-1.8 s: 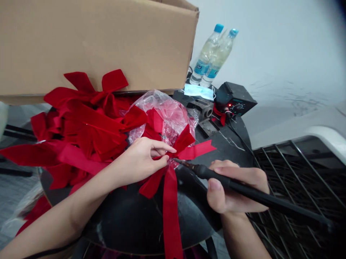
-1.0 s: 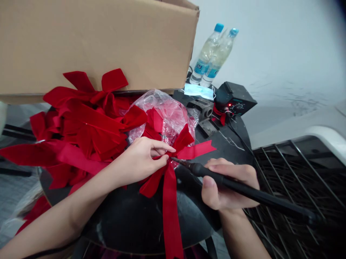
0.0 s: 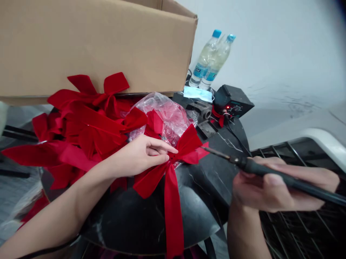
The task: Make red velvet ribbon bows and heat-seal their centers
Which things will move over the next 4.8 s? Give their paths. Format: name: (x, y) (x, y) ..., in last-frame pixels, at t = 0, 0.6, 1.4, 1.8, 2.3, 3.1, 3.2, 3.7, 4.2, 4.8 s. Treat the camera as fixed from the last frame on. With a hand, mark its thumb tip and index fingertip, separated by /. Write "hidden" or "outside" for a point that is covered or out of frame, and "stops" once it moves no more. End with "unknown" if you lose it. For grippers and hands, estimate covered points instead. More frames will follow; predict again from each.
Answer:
black soldering iron: (244, 148) (253, 131) (218, 117) stops
red velvet ribbon bow: (172, 158) (172, 160) (170, 162) (170, 165) (176, 179) (157, 201) (159, 197) (158, 196) stops
left hand: (171, 158)/(178, 154) (171, 160)/(177, 155) (169, 163)/(177, 157) (169, 167)/(170, 159) (177, 183)/(178, 172) (159, 197)/(162, 190) (160, 194)/(163, 188) (156, 195)/(162, 189) (159, 190)/(163, 189) (160, 192)/(163, 190)

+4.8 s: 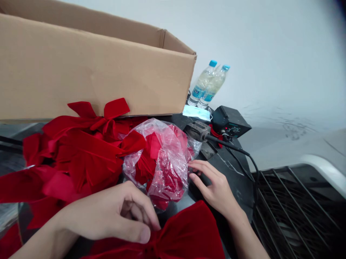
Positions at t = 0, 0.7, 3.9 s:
red velvet ribbon bow: (154, 245) (153, 246) (155, 212)
left hand: (157, 247)/(160, 234) (157, 246)/(159, 234) (151, 204)/(154, 201)
right hand: (192, 175)/(188, 166) (192, 174)/(187, 164) (214, 159)/(209, 159)

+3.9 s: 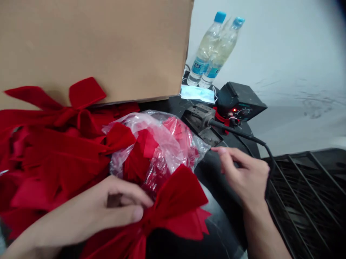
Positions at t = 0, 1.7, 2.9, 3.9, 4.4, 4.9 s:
red velvet ribbon bow: (147, 222) hidden hidden hidden outside outside

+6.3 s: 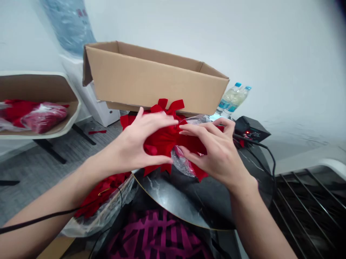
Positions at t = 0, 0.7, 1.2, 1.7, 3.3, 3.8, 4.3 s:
red velvet ribbon bow: (170, 139) (140, 130) (82, 168) hidden hidden hidden hidden
red velvet ribbon bow: hidden hidden hidden hidden hidden (175, 131) (188, 140)
left hand: (167, 152)/(177, 130) (132, 140)/(131, 126) (87, 159)/(92, 163) (93, 153)/(93, 151) unknown
right hand: (185, 143)/(182, 130) (182, 173)/(184, 181) (216, 179)/(210, 177) (170, 133)/(172, 133) (192, 141)/(192, 140) (193, 144)/(195, 138) (211, 134)/(212, 129)

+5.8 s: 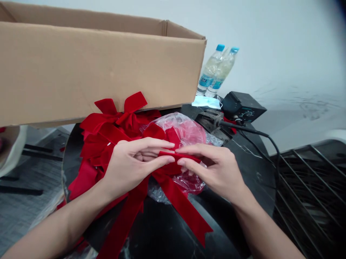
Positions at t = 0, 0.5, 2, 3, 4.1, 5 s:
red velvet ribbon bow: (154, 167) (153, 173) (187, 190) (177, 190) (186, 196) (195, 214)
small red velvet strip: (175, 155) (175, 163) hidden hidden hidden hidden
left hand: (174, 163)/(174, 146) (168, 163)/(173, 143) (184, 177)/(180, 174) (182, 191)/(169, 188) (184, 190)/(176, 181) (193, 229)/(191, 207)
right hand: (179, 162)/(176, 150) (186, 166)/(183, 166) (254, 224)/(247, 222) (187, 203)/(188, 203) (194, 209)/(197, 214) (201, 221)/(203, 226)

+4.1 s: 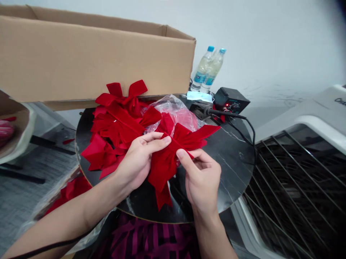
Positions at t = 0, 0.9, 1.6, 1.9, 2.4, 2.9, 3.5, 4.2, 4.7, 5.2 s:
red velvet ribbon bow: (173, 145) (178, 155) (171, 158) (170, 169) (162, 151) (164, 155) (163, 159) (164, 164) (163, 162) (161, 148)
left hand: (172, 140)/(166, 136) (177, 165)/(176, 153) (168, 152)/(168, 162) (172, 168)/(170, 167) (162, 153)/(160, 147) (163, 156)/(162, 157) (167, 161)/(154, 146) (167, 173)/(162, 149) (165, 168)/(164, 148) (159, 152)/(162, 146)
right hand: (178, 152)/(181, 159) (182, 159)/(183, 160) (189, 177)/(183, 181) (189, 191)/(182, 192) (160, 236)/(153, 225) (181, 172)/(171, 166) (180, 171)/(167, 166) (169, 163)/(163, 160) (168, 160)/(162, 160) (170, 160)/(176, 151)

